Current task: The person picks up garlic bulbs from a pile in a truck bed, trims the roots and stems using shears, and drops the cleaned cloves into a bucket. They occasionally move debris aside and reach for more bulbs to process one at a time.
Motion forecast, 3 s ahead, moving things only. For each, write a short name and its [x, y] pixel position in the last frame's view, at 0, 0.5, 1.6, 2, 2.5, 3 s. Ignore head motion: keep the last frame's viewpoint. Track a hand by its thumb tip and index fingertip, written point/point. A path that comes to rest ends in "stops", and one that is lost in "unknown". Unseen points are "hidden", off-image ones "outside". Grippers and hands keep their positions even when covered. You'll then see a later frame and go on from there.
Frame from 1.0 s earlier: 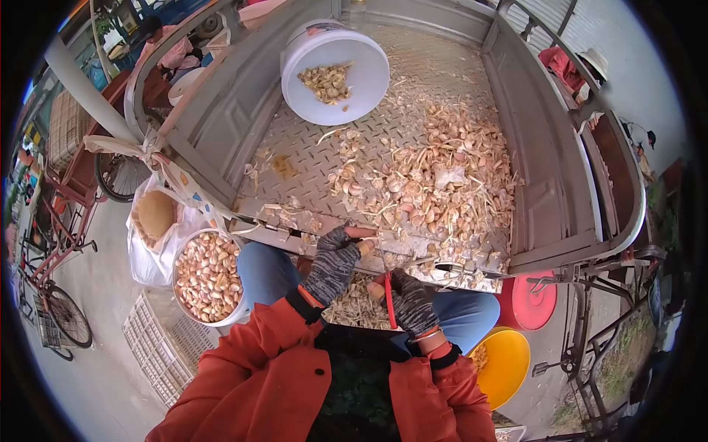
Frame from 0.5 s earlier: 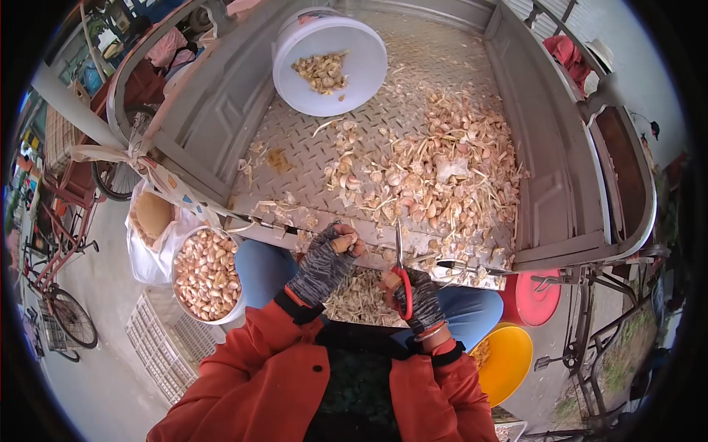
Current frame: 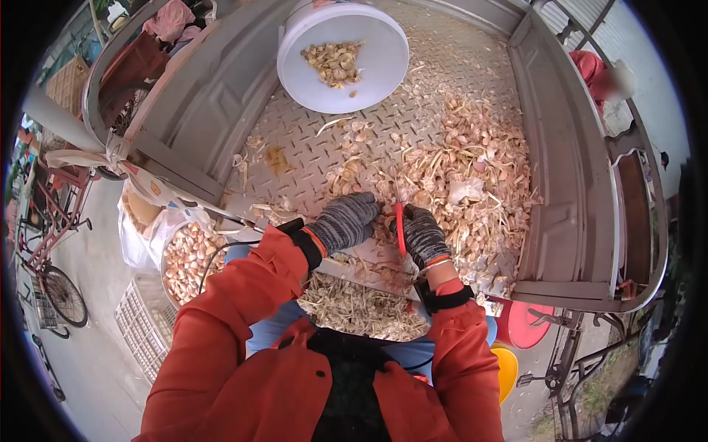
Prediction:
red-handled shears: [399, 221] [404, 271] [373, 197] [394, 236] [385, 276] [349, 185]
small garlic bulb: hidden hidden [335, 209] [345, 239] [347, 250] hidden
left hand: [368, 228]/[375, 208] [374, 233]/[381, 223] [337, 206]/[346, 206] [348, 235]/[358, 227] [346, 247]/[352, 234] [339, 190]/[336, 176]
right hand: [394, 214]/[399, 214] [406, 268]/[420, 254] [360, 198]/[365, 192] [380, 246]/[388, 232] [380, 277]/[387, 266] [346, 177]/[360, 174]

